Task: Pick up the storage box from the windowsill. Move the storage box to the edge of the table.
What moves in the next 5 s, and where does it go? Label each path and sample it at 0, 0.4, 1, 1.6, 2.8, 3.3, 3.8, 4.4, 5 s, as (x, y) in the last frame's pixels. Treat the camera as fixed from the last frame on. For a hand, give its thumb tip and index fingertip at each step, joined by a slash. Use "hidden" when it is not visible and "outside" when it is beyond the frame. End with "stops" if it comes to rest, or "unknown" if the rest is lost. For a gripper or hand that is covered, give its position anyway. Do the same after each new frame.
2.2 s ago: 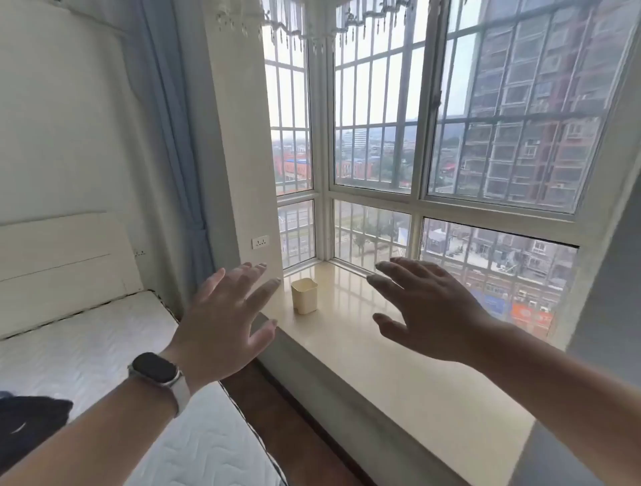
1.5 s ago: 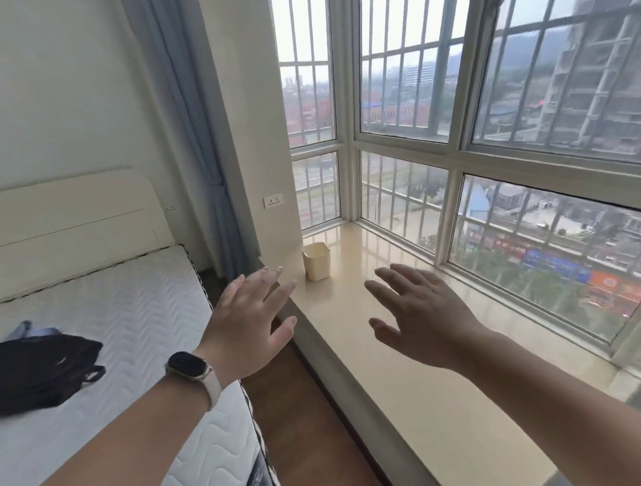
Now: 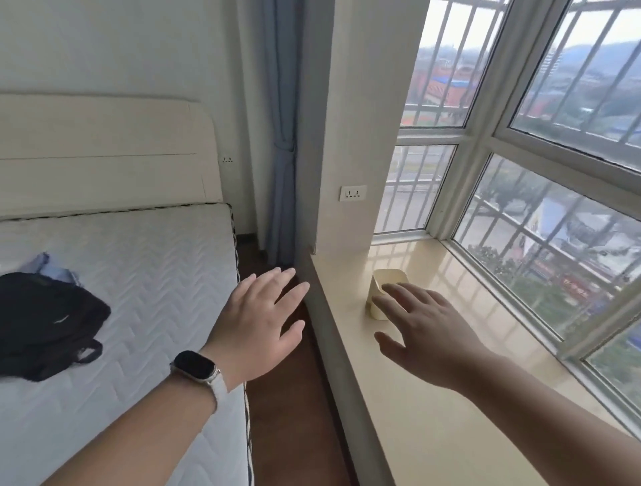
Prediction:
cream plastic storage box: (387, 289) (387, 289) (387, 289) (387, 289) (391, 289) (401, 276) (440, 254) (442, 234) (437, 255)
left hand: (295, 323)/(297, 292) (310, 274)/(311, 255) (349, 230)/(350, 223) (360, 227)/(366, 227) (378, 291)/(379, 291) (385, 276)/(385, 277) (417, 247)/(422, 249) (416, 222)/(426, 231) (416, 242)/(427, 256)
right hand: (379, 336)/(381, 305) (373, 281)/(375, 265) (390, 240)/(393, 234) (393, 239)/(403, 243) (405, 287)/(408, 286) (414, 277)/(418, 271) (451, 261)/(458, 256) (442, 242)/(455, 236) (425, 259)/(441, 250)

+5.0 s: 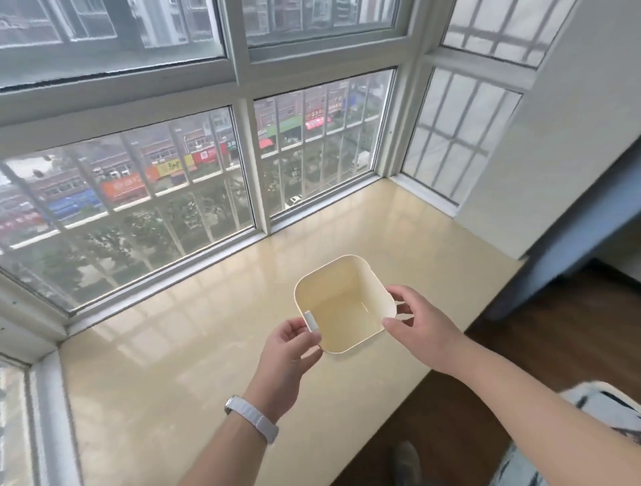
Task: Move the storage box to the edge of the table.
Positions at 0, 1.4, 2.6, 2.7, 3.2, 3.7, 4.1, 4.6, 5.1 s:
cream plastic storage box: (344, 304) outside outside outside outside outside outside outside outside
left hand: (320, 339)/(319, 324) outside/(640, 252) outside outside outside outside outside outside outside
right hand: (383, 317)/(377, 291) outside outside outside outside outside outside outside outside

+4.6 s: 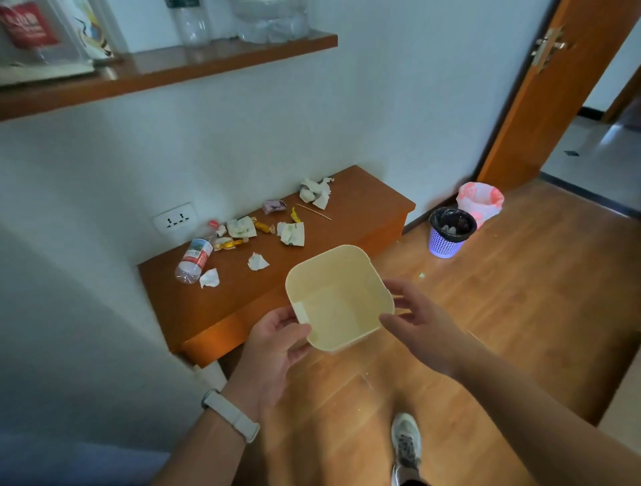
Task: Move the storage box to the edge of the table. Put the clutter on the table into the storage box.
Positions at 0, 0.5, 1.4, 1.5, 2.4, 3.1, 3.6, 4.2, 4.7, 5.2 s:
cream plastic storage box: (340, 298) (409, 205) (358, 164) (350, 162) (308, 165) (310, 184) (313, 184) (318, 176) (314, 180) (312, 178)
large crumpled white tissue: (314, 191) (314, 191) (314, 191) (314, 191) (314, 191) (314, 191) (316, 194) (317, 148) (325, 176) (320, 191)
left hand: (307, 325)/(307, 310) (392, 227)/(378, 224) (345, 184)/(340, 183) (340, 178)/(333, 181) (305, 186)/(301, 185) (319, 193)/(313, 195) (321, 193)/(314, 194) (320, 185)/(315, 186) (320, 186)/(312, 191) (316, 186)/(309, 189)
right hand: (381, 316)/(374, 285) (440, 218)/(438, 191) (380, 164)/(375, 150) (372, 162)/(366, 148) (325, 153)/(315, 147) (325, 195)/(313, 190) (323, 185)/(324, 188) (324, 140)/(319, 136) (328, 165)/(319, 167) (328, 165)/(319, 166)

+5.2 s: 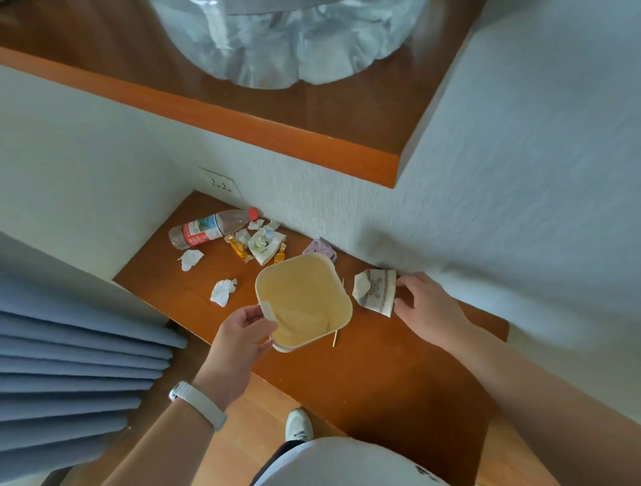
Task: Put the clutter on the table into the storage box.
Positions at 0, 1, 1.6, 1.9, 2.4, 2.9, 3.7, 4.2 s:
cream plastic storage box: (303, 301) (332, 311) (321, 303) (290, 299) (272, 292) (286, 288) (284, 287) (268, 316)
large crumpled white tissue: (299, 324) (337, 334) (320, 330) (285, 324) (266, 308) (281, 303) (273, 306) (249, 339)
small white tissue scrap: hidden hidden (355, 289) (317, 310) hidden hidden hidden hidden
crushed gray-patterned paper cup: (376, 291) (376, 291) (376, 291) (376, 291) (364, 287) (372, 288) (344, 245) (252, 286)
left hand: (277, 320)/(274, 310) (306, 332)/(302, 321) (297, 316)/(295, 308) (269, 314)/(267, 306) (246, 312)/(246, 304) (258, 307)/(259, 298) (255, 301)/(256, 293) (237, 325)/(239, 315)
right hand: (395, 296)/(393, 279) (434, 323)/(430, 325) (362, 302)/(359, 298) (319, 315)/(318, 309) (370, 277)/(376, 273) (372, 296)/(392, 283) (357, 246)/(362, 238) (263, 283)/(259, 269)

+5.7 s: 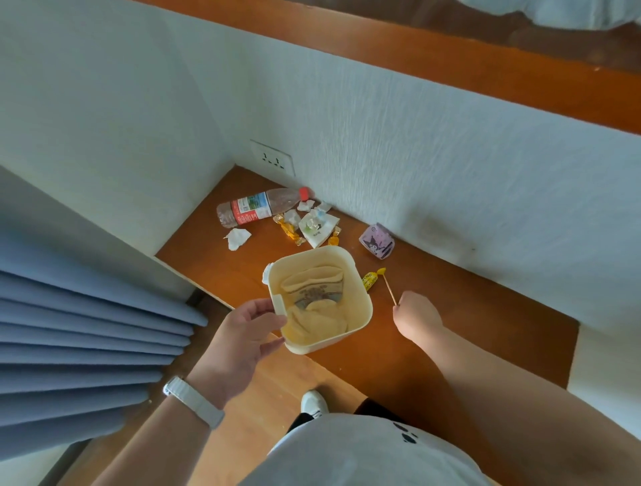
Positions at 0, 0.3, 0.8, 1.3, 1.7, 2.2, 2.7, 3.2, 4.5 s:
cream plastic storage box: (319, 299) (315, 300) (310, 298) (292, 297) (306, 294) (314, 291) (294, 304) (297, 311) (269, 264)
large crumpled white tissue: (317, 325) (313, 324) (306, 322) (284, 322) (299, 320) (308, 316) (295, 327) (298, 334) (263, 288)
crushed gray-patterned paper cup: (314, 288) (310, 289) (300, 288) (278, 286) (292, 282) (303, 279) (288, 291) (292, 299) (258, 250)
thin wooden stick: (392, 292) (396, 291) (378, 275) (336, 235) (330, 238) (333, 265) (310, 270) (310, 276) (286, 229)
yellow wrapped candy: (372, 279) (372, 279) (372, 279) (372, 279) (372, 279) (372, 279) (372, 279) (370, 298) (292, 272)
left hand: (282, 319)/(286, 308) (280, 319)/(283, 308) (274, 312)/(279, 303) (258, 309)/(261, 300) (272, 309)/(274, 298) (280, 305)/(281, 297) (261, 324)/(264, 315) (266, 334)/(267, 327) (238, 282)/(240, 277)
right hand: (397, 305)/(402, 307) (402, 307)/(407, 311) (381, 271)/(368, 266) (325, 242)/(323, 245) (326, 238)/(326, 244) (338, 235)/(343, 231) (376, 289)/(363, 269) (382, 301)/(378, 293) (331, 245)/(331, 242)

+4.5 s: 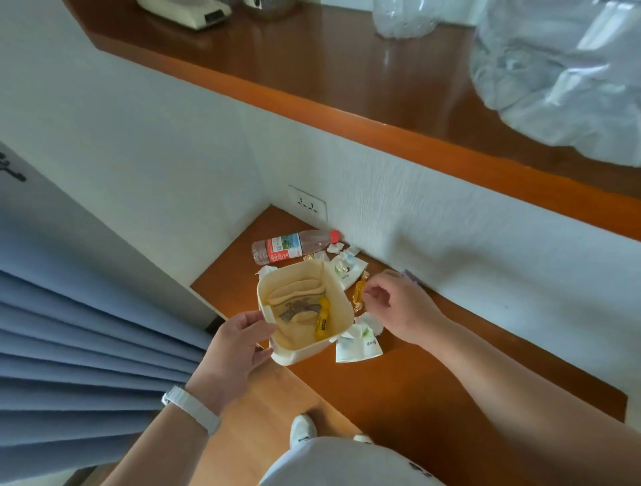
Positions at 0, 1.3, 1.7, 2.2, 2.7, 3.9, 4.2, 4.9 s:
cream plastic storage box: (304, 311) (300, 298) (286, 302) (276, 301) (286, 303) (300, 305) (284, 305) (285, 303)
large crumpled white tissue: (297, 334) (291, 322) (279, 324) (268, 323) (277, 321) (291, 325) (273, 329) (273, 324)
crushed gray-patterned paper cup: (297, 299) (292, 287) (274, 288) (266, 289) (277, 292) (290, 292) (272, 293) (275, 292)
thin wooden stick: (322, 278) (317, 266) (304, 266) (290, 268) (301, 272) hidden hidden (299, 271)
yellow wrapped candy: (324, 318) (315, 307) (299, 315) (290, 305) (299, 307) (315, 310) (309, 310) (297, 308)
purple packet: (411, 278) (379, 270) (291, 294) (276, 328) (288, 329) (304, 333) (289, 335) (286, 330)
flat white tissue piece: (370, 323) (370, 323) (370, 323) (370, 323) (370, 323) (319, 279) (293, 310) (282, 312)
left hand: (275, 326)/(276, 321) (270, 311)/(272, 307) (264, 315)/(263, 310) (252, 315)/(251, 311) (259, 314)/(260, 312) (273, 317)/(273, 313) (259, 320)/(259, 314) (256, 317)/(257, 313)
right hand: (365, 295)/(364, 292) (385, 284)/(385, 287) (314, 301)/(318, 303) (318, 297)/(313, 289) (371, 326)/(362, 308) (330, 279)/(327, 277) (303, 298)/(301, 295) (350, 337)/(353, 309)

